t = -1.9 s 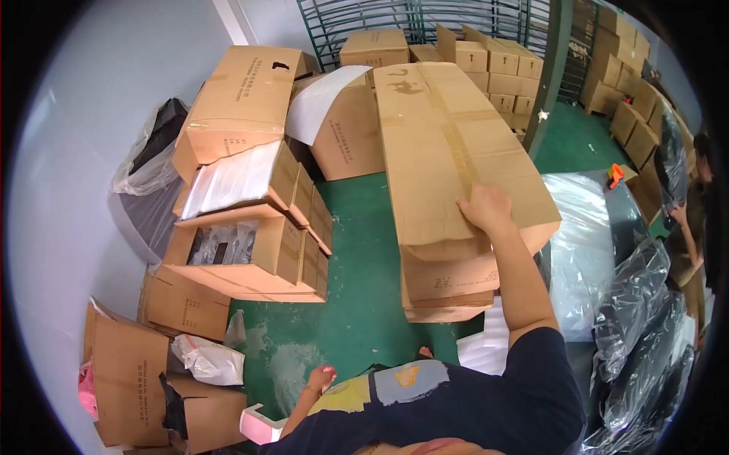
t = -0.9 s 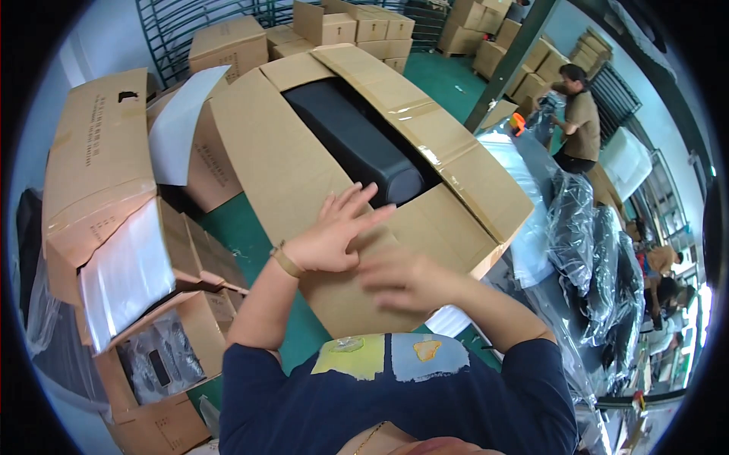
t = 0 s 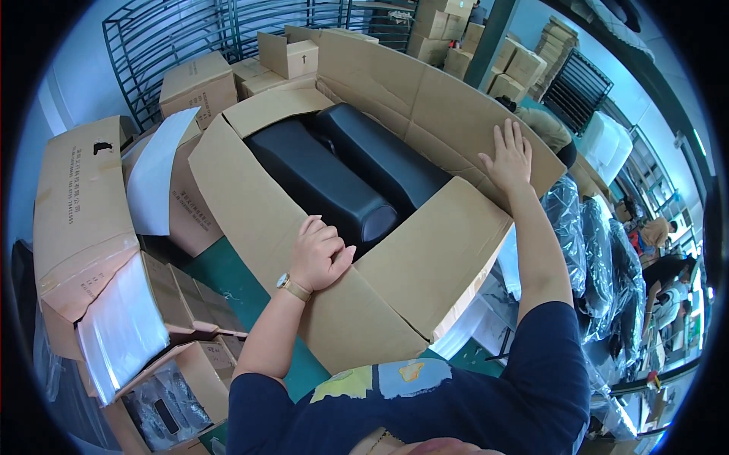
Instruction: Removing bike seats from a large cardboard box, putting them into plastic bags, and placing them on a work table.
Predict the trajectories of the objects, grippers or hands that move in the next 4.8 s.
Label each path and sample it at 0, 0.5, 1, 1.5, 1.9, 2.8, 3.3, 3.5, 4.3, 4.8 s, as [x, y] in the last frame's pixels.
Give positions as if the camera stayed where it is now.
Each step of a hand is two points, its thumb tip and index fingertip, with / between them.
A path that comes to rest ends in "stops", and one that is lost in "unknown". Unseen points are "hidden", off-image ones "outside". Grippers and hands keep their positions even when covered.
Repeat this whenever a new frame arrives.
large cardboard box: [353, 205] [355, 198] [325, 235] [322, 244] [345, 222] [365, 249] [350, 247] [356, 242] [367, 244] [364, 238]
black bike seat: [382, 154] [382, 154] [382, 154] [382, 154] [382, 154] [382, 154] [382, 154] [382, 154] [407, 176] [339, 170]
left hand: [351, 248]/[338, 254] [330, 268]/[319, 274] [266, 315]/[258, 318] [270, 305]/[263, 308] [334, 257]/[328, 261] [343, 254]/[336, 260] [348, 261]/[338, 266] [351, 259]/[340, 263] [353, 255]/[342, 260] [382, 232]/[304, 210]
right hand: [487, 154]/[499, 124] [496, 131]/[514, 131] [459, 169]/[460, 181] [440, 207]/[434, 213] [492, 206]/[489, 204] [569, 278]/[560, 281] [501, 300]/[500, 294] [504, 229]/[508, 224] [503, 164]/[488, 166] [373, 154]/[370, 101]

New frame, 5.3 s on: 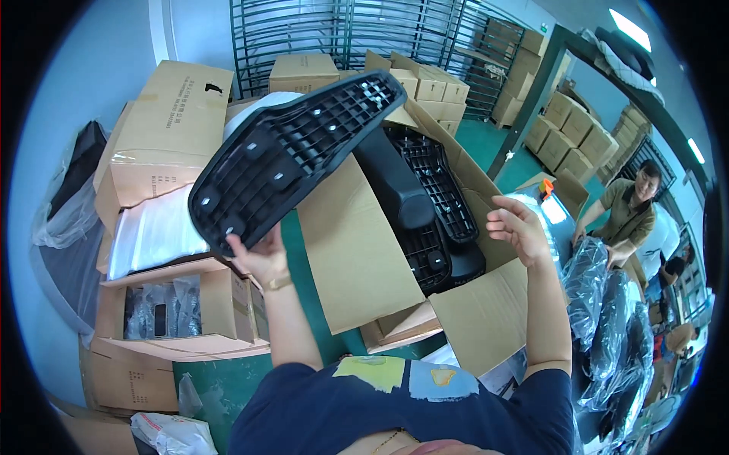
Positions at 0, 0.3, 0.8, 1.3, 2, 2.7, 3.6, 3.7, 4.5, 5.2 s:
black bike seat: [296, 154] [310, 143] [396, 357] [529, 388] [527, 416] [542, 379] [546, 332] [545, 333] [573, 311] [573, 311]
clear plastic bag: [530, 252] [530, 252] [530, 252] [530, 252] [509, 250] [498, 254] [515, 247] [514, 246] [515, 239] [523, 240]
left hand: [225, 238]/[239, 216] [194, 291]/[205, 256] [278, 254]/[309, 242] [468, 296]/[503, 295] [541, 322]/[537, 322] [537, 302]/[531, 301] [537, 245]/[536, 247] [538, 248]/[537, 249] [543, 278]/[550, 268] [544, 261]/[536, 264]
right hand: [502, 210]/[495, 198] [529, 203]/[508, 185] [542, 393]/[513, 362] outside/[510, 453] [549, 439]/[532, 430] [561, 405]/[542, 405] [561, 351]/[552, 349] [560, 348]/[553, 347] [561, 265]/[563, 256] [563, 265]/[561, 268]

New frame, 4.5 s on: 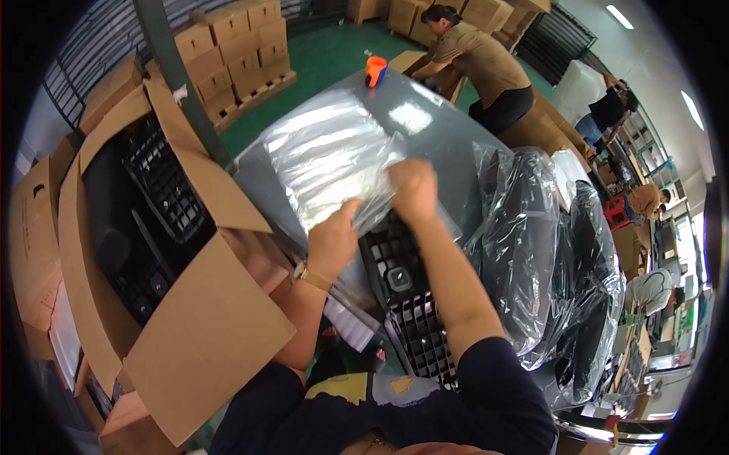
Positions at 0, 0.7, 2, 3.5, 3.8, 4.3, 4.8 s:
black bike seat: [404, 290] [404, 290] [415, 271] [597, 291] [581, 294] [563, 290] [563, 290]
clear plastic bag: [336, 159] [352, 153] [416, 240] [598, 260] [580, 272] [562, 273] [562, 273]
left hand: [349, 227]/[357, 207] [350, 195]/[345, 199] [391, 318]/[392, 314] [580, 322]/[602, 339] [555, 339]/[585, 332] [250, 238]/[252, 207] [111, 220]/[121, 229]
right hand: [397, 183]/[393, 169] [409, 177]/[414, 180] [446, 321]/[443, 312] [547, 358]/[545, 355] [542, 341]/[547, 336] [533, 343]/[528, 358] [303, 350]/[298, 363]

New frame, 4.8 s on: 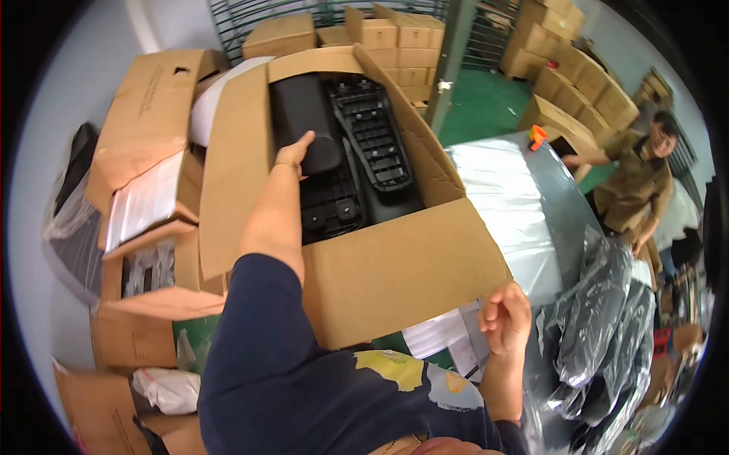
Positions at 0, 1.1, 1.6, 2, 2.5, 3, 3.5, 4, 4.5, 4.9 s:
large cardboard box: [347, 193] [345, 185] [373, 199] stops
black bike seat: [305, 123] [296, 109] [336, 152] [344, 184] [402, 234] [431, 258] [482, 296] [522, 334] [539, 356] [541, 377]
left hand: [307, 133]/[299, 147] [281, 127]/[291, 126] [336, 244]/[324, 199] [369, 298]/[356, 258] [323, 149]/[348, 169] [387, 183]/[395, 182] [466, 228]/[472, 221] [527, 324]/[532, 297] [549, 292]/[548, 280] [509, 291]/[505, 280]
right hand: [510, 288]/[495, 300] [428, 273]/[425, 276] [405, 224]/[386, 228] [365, 217]/[368, 221] [454, 285]/[442, 266] [482, 344]/[491, 319] [528, 369]/[523, 355] [520, 390]/[522, 368] [538, 394]/[528, 381] [513, 389]/[498, 389]

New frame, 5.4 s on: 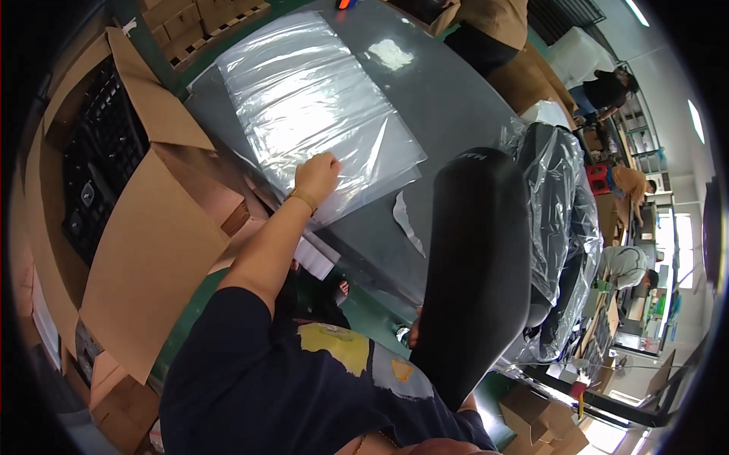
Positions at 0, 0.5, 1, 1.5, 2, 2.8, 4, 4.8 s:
black bike seat: [476, 273] [469, 263] [412, 240] [412, 234] [413, 225] [413, 225] [436, 212] [487, 158]
clear plastic bag: [319, 114] [317, 112] [307, 109] [303, 107] [302, 108] [327, 100] [455, 180] [488, 145]
left hand: [343, 169]/[336, 171] [340, 147]/[331, 153] [325, 132]/[326, 141] [306, 112]/[314, 114] [271, 121]/[279, 133] [370, 129]/[358, 134] [432, 212]/[436, 207] [436, 314]/[447, 307]
right hand: [432, 312]/[413, 311] [437, 301]/[421, 299] [447, 269]/[435, 270] [452, 221]/[474, 201] [365, 141]/[376, 138] [433, 129]/[444, 134] [463, 262]/[459, 253] [472, 249]/[467, 242]

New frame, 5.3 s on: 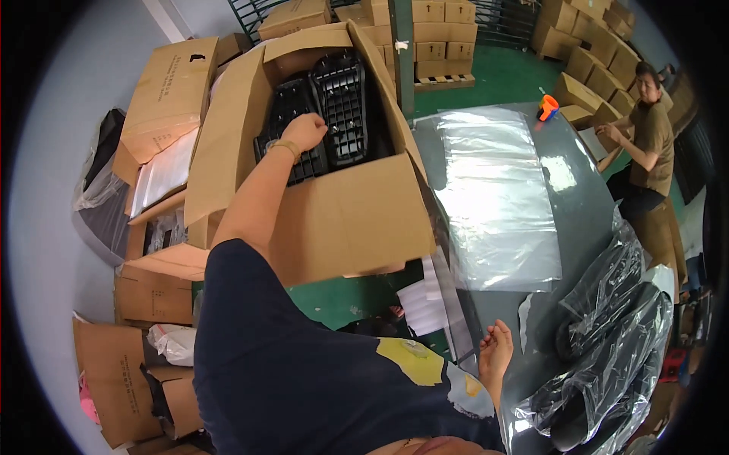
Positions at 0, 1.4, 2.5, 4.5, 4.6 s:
black bike seat: [344, 108] [329, 129] [538, 227] [429, 274] [400, 222]
left hand: [330, 128]/[326, 125] [280, 91]/[286, 81] [495, 225]/[518, 227] [416, 265]/[454, 261] [363, 221]/[401, 193]
right hand: [498, 328]/[499, 322] [326, 129]/[332, 121] [492, 392]/[519, 365] [513, 325]/[549, 307] [500, 356]/[542, 327]

